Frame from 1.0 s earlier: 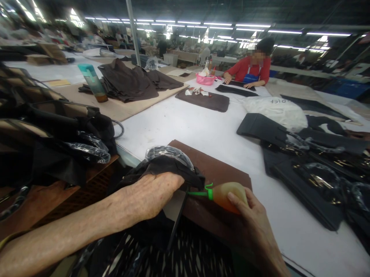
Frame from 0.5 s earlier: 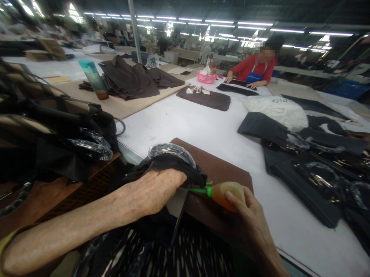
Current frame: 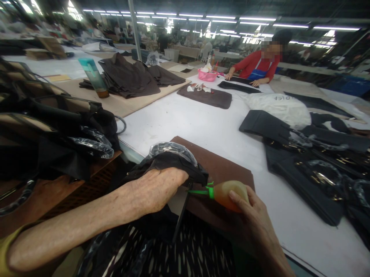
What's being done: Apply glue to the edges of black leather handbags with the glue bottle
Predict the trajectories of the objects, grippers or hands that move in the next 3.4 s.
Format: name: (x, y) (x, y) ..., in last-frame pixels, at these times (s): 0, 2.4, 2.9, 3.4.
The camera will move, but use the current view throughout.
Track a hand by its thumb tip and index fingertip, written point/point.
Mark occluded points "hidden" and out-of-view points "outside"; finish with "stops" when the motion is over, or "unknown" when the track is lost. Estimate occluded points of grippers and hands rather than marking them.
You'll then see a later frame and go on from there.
glue bottle with green nozzle: (230, 195) (236, 235) (239, 245) (228, 202)
right hand: (230, 191)/(230, 189) (238, 228)/(232, 222) (241, 240)/(240, 225) (230, 202)/(236, 193)

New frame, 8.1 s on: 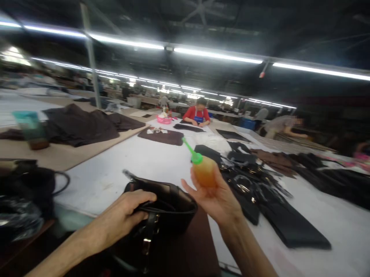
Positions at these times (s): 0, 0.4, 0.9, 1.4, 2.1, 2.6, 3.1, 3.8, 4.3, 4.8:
glue bottle with green nozzle: (205, 171) (195, 177) (195, 173) (195, 169) (193, 171) (195, 170) (195, 170) (193, 170) (214, 179) (215, 194)
black leather handbag with ring handles: hidden (152, 223) (150, 218) (156, 208) (159, 210) (161, 209) (160, 206) (158, 206) (154, 202) (109, 244)
right hand: (212, 163)/(204, 164) (208, 164)/(197, 164) (204, 160)/(194, 161) (202, 158)/(194, 157) (201, 159)/(191, 159) (204, 160)/(195, 159) (203, 158)/(194, 160) (201, 158)/(192, 160) (224, 167)/(213, 167) (214, 197)/(218, 181)

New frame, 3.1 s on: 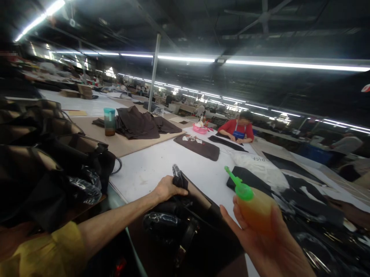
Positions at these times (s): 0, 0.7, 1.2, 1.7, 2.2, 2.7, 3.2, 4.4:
glue bottle with green nozzle: (256, 211) (254, 209) (287, 236) (288, 263) (261, 253) (253, 253) (254, 249) (246, 258)
black leather handbag with ring handles: (194, 229) (193, 229) (194, 227) (148, 252) (139, 262) (141, 257) (143, 255) (147, 251)
left hand: (186, 194)/(181, 191) (185, 185)/(186, 182) (204, 172)/(199, 176) (188, 214)/(182, 208) (182, 222)/(176, 217) (182, 221)/(176, 216) (182, 218)/(177, 213) (184, 215)/(180, 210)
right hand: (275, 200)/(255, 196) (271, 199)/(253, 196) (314, 228)/(284, 215) (291, 271)/(290, 241) (261, 253)/(271, 233) (252, 258)/(264, 236) (253, 253)/(264, 232) (245, 261)/(253, 238)

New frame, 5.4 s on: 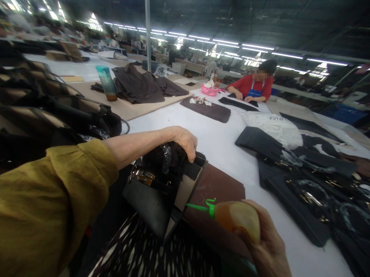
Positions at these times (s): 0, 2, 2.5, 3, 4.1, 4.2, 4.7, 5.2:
glue bottle with green nozzle: (236, 219) (244, 199) (232, 178) (229, 181) (228, 187) (228, 188) (228, 192) (227, 193)
black leather handbag with ring handles: (161, 187) (180, 154) (176, 159) (174, 163) (173, 169) (172, 170) (169, 178) (168, 179)
left hand: (193, 164)/(187, 160) (207, 148)/(204, 138) (203, 155)/(201, 147) (200, 156)/(198, 149) (195, 160)/(195, 157) (195, 162)/(195, 159) (194, 171)/(195, 166) (192, 172)/(193, 168)
right hand: (236, 222)/(243, 204) (245, 196)/(248, 187) (232, 178)/(236, 171) (229, 180)/(233, 174) (228, 186)/(233, 179) (229, 186)/(232, 181) (228, 189)/(230, 184) (227, 191)/(229, 186)

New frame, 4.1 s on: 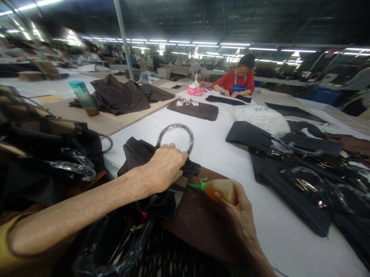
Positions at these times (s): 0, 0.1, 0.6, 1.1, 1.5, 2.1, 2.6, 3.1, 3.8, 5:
glue bottle with green nozzle: (220, 192) (220, 193) (220, 197) (219, 199) (220, 196) (221, 205) (221, 210) (221, 213) (226, 236) (225, 240)
black leather handbag with ring handles: (155, 185) (154, 185) (151, 196) (151, 197) (150, 197) (149, 200) (148, 202) stops
left hand: (179, 169)/(179, 166) (179, 171)/(179, 169) (179, 182)/(180, 177) (178, 183)/(178, 178) (178, 185)/(178, 179) (177, 184)/(178, 180) stops
right hand: (219, 191)/(224, 182) (221, 191)/(224, 183) (220, 195)/(222, 188) (219, 197)/(221, 190) (220, 194)/(224, 187) (222, 202)/(223, 196) (221, 207)/(223, 200) (222, 210)/(223, 204) (227, 232)/(224, 218) (226, 233)/(221, 223)

